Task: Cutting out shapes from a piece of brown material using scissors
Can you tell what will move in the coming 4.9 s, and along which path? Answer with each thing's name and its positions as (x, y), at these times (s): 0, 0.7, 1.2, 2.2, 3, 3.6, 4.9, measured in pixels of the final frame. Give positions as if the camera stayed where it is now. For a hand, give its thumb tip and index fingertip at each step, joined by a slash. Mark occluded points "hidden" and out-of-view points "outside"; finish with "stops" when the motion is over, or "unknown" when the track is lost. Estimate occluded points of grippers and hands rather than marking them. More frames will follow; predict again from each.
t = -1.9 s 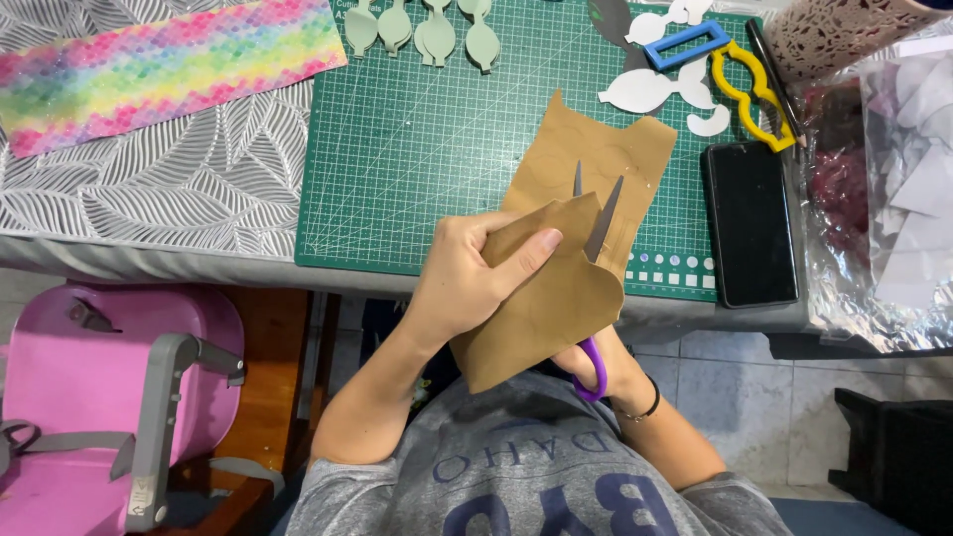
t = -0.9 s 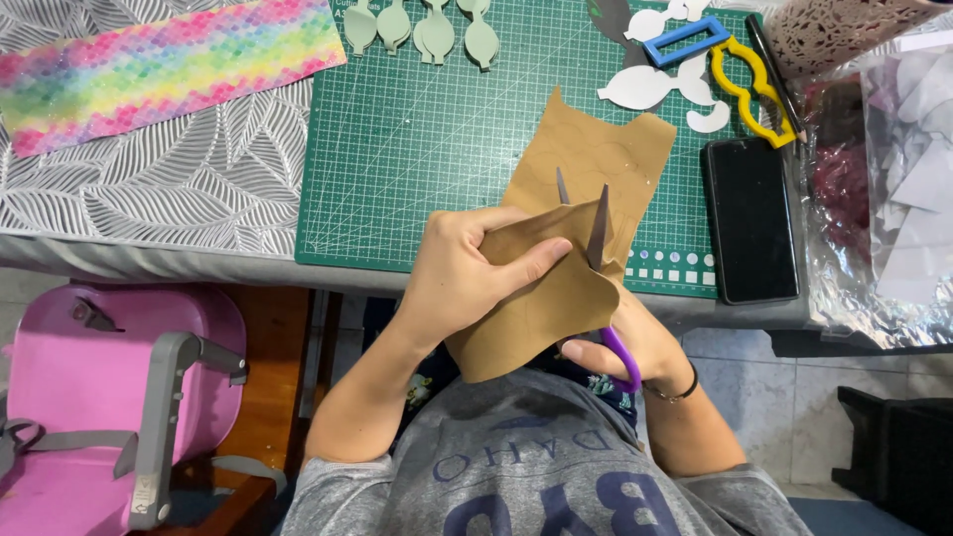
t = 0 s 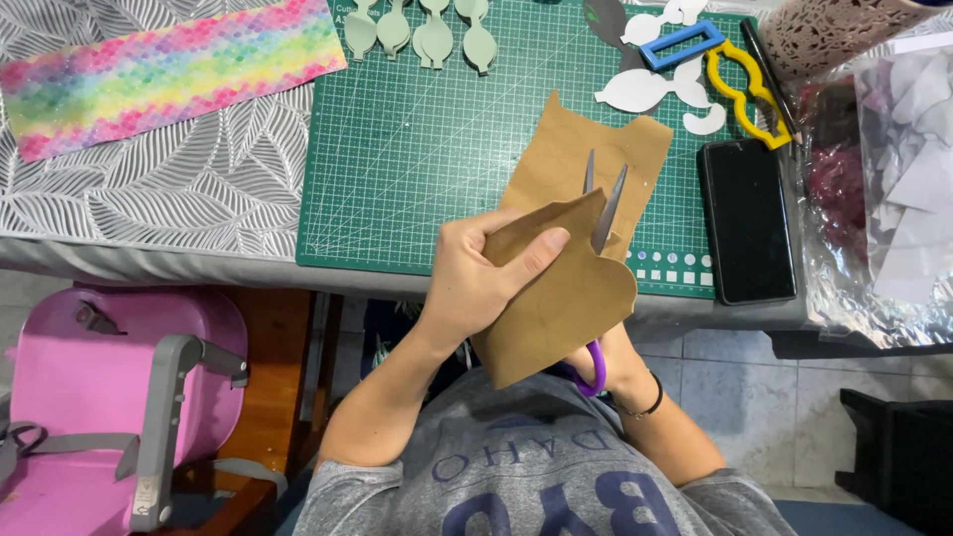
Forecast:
purple-handled scissors: (594, 262) (595, 266) (597, 277) (597, 296) (602, 307) (605, 311) (621, 321)
smaller piece of brown material: (560, 298) (554, 296) (544, 307) (530, 326) (510, 339) (499, 345) (495, 346)
left hand: (568, 229)/(554, 248) (548, 223)/(537, 258) (546, 234)/(542, 263) (549, 251)/(552, 274) (551, 273)/(549, 293) (548, 276)/(543, 298) (564, 280)/(572, 283)
right hand: (547, 326)/(545, 307) (557, 323)/(557, 311) (554, 335)/(557, 325) (568, 354)/(573, 354) (583, 373)/(593, 359) (592, 378)/(612, 365) (612, 375)/(645, 367)

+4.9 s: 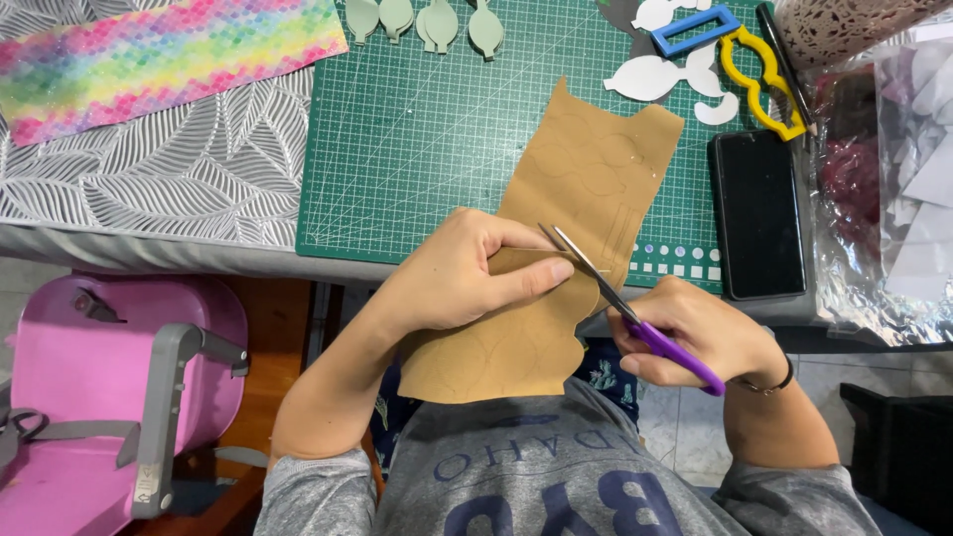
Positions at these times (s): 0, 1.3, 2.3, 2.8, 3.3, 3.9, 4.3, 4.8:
purple-handled scissors: (627, 313) (677, 228) (701, 320) (728, 170) (711, 274) (653, 303) (578, 379) (555, 359)
smaller piece of brown material: (499, 337) (457, 355) (467, 363) (551, 234) (577, 233) (568, 255) (560, 248) (559, 247)
left hand: (570, 269)/(578, 273) (495, 288)/(504, 304) (497, 277)/(439, 313) (525, 264)/(522, 255) (587, 267)/(561, 291) (536, 280)/(529, 295) (525, 296)/(520, 302) (525, 307)/(517, 323)
right hand: (617, 367)/(651, 359) (609, 250)/(642, 256) (656, 386)/(681, 357) (627, 219)/(670, 222) (616, 268)/(651, 291) (591, 328)/(605, 339) (588, 453)/(585, 423) (532, 428)/(538, 385)

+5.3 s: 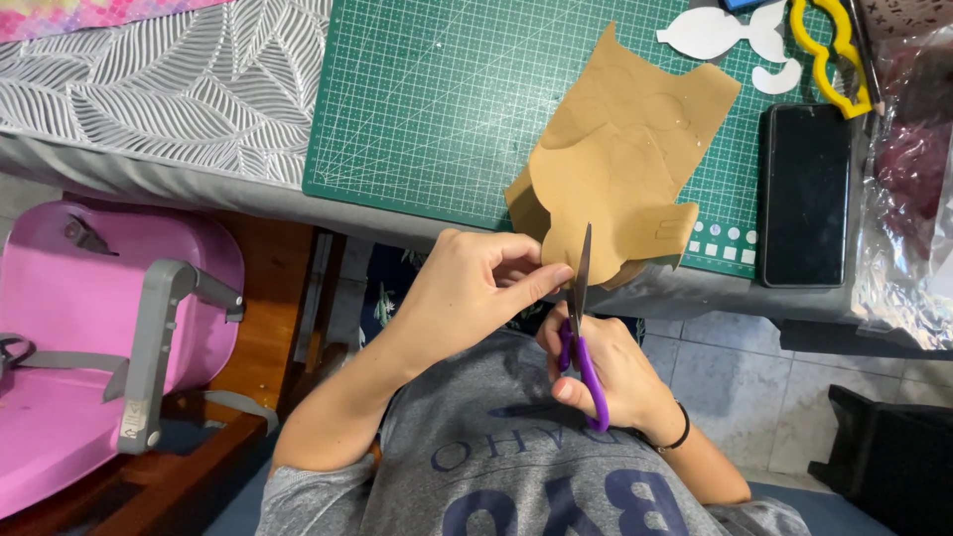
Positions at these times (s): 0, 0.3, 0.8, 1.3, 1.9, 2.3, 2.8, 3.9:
purple-handled scissors: (575, 328) (575, 328) (579, 328) (588, 321) (611, 317) (613, 315) (612, 317) (598, 319)
smaller piece of brown material: (605, 205) (606, 206) (609, 205) (620, 201) (623, 202) (623, 199) (621, 203) (605, 215)
left hand: (558, 271)/(544, 290) (559, 271)/(549, 289) (571, 273)/(559, 284) (583, 249)/(571, 257) (614, 270)/(586, 287) (606, 263)/(582, 288) (607, 262)/(588, 280) (586, 269)/(563, 274)
right hand: (545, 394)/(552, 354) (545, 389)/(556, 358) (545, 383)/(561, 361) (559, 393)/(558, 364) (586, 390)/(559, 350) (588, 382)/(557, 349) (587, 376)/(572, 358) (575, 389)/(574, 373)

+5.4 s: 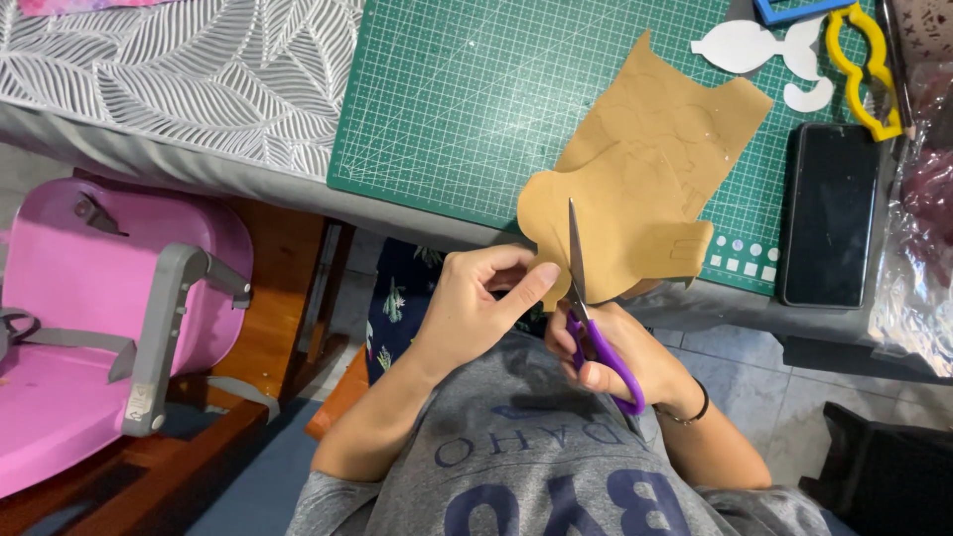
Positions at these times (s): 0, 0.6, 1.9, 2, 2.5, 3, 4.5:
purple-handled scissors: (579, 310) (577, 312) (596, 302) (595, 302) (608, 314) (589, 287) (600, 279)
smaller piece of brown material: (614, 231) (606, 227) (617, 229) (615, 229) (608, 219) (604, 211) (596, 209)
left hand: (558, 269)/(548, 287) (541, 261)/(537, 283) (571, 248)/(550, 285) (575, 248)/(552, 286) (556, 230)/(536, 268) (562, 229)/(534, 272) (548, 239)/(546, 262)
right hand: (576, 382)/(567, 358) (579, 391)/(575, 364) (597, 403)/(588, 368) (602, 403)/(589, 369) (647, 409)/(597, 381) (606, 380)/(584, 345) (616, 378)/(620, 338)

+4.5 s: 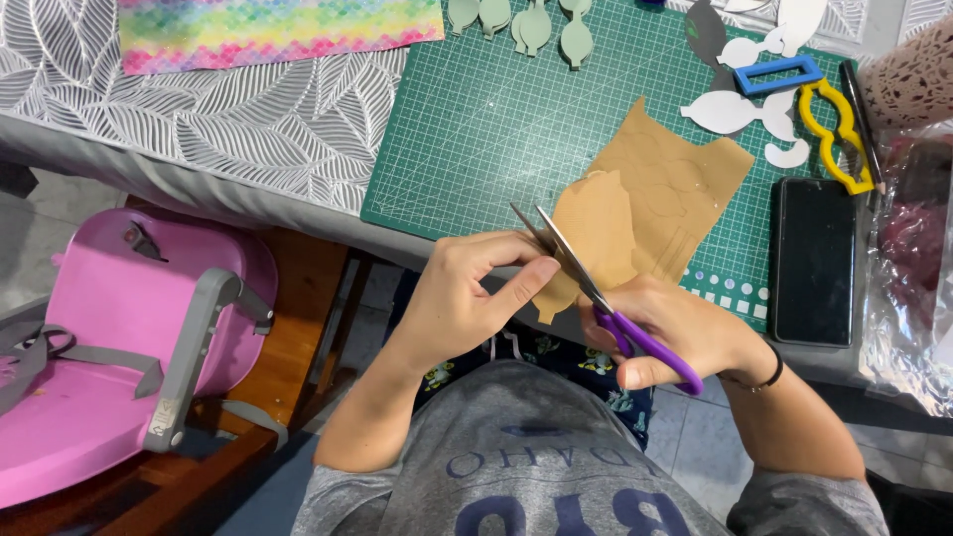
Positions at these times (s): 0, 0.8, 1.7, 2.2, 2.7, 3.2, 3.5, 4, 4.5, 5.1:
purple-handled scissors: (599, 302) (599, 300) (531, 321) (526, 322) (526, 321) (529, 320) (559, 321) (583, 321) stops
smaller piece of brown material: (593, 238) (588, 238) (564, 253) (557, 254) (560, 252) (564, 252) (600, 247) (626, 242) stops
left hand: (552, 263)/(550, 283) (543, 259)/(543, 274) (510, 276)/(512, 288) (507, 282)/(507, 293) (508, 278)/(510, 293) (523, 266)/(512, 258) (544, 247)/(540, 258) (583, 263)/(577, 280) (572, 264)/(571, 279) (571, 264)/(571, 277)
right hand: (612, 388)/(618, 358) (604, 377)/(627, 345) (520, 391)/(513, 374) (505, 384)/(509, 368) (502, 374)/(512, 370) (505, 376)/(515, 373) (531, 383)/(535, 371) (572, 378)/(543, 369) (572, 375)/(533, 362) (569, 369)/(546, 366)

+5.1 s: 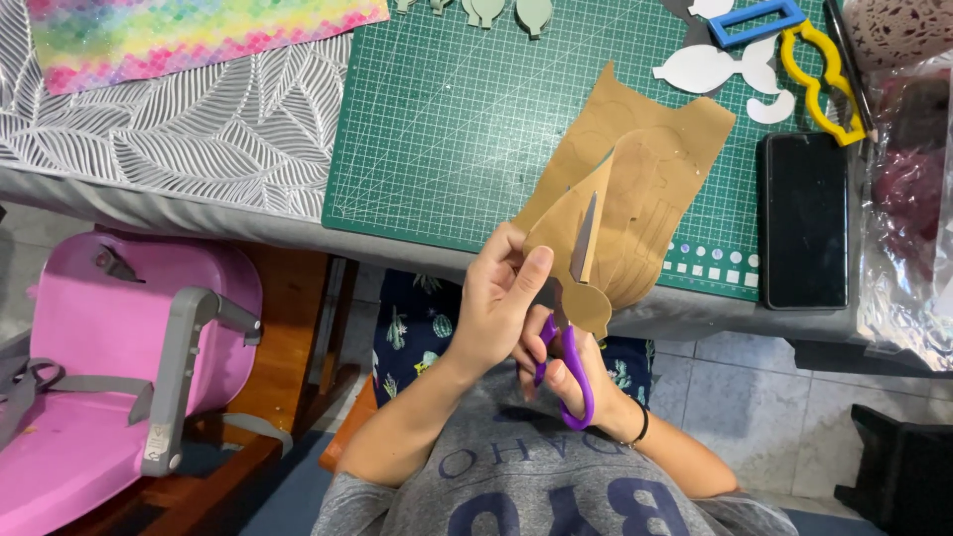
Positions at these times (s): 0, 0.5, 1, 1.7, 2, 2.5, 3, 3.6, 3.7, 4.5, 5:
purple-handled scissors: (563, 313) (568, 308) (566, 305) (563, 305) (560, 298) (560, 298) (563, 295) (564, 298) (562, 298) (560, 292) (570, 293)
smaller piece of brown material: (602, 226) (599, 229) (598, 239) (595, 238) (594, 237) (584, 240) (578, 244) (572, 250) (571, 250) stops
left hand: (544, 255)/(546, 269) (537, 253)/(543, 268) (526, 250)/(536, 266) (530, 242)/(538, 264) (524, 243)/(534, 269) (524, 242)/(527, 275) (524, 243)/(529, 272) (518, 248)/(522, 278) stops
right hand: (551, 366)/(531, 361) (553, 367)/(534, 353) (550, 372)/(540, 357) (552, 379)/(549, 363) (551, 377)/(531, 348) (566, 384)/(569, 364) (583, 382)/(566, 353) (575, 389)/(577, 359) (574, 389)/(579, 359) (578, 386)/(576, 345) (582, 383)/(599, 346)

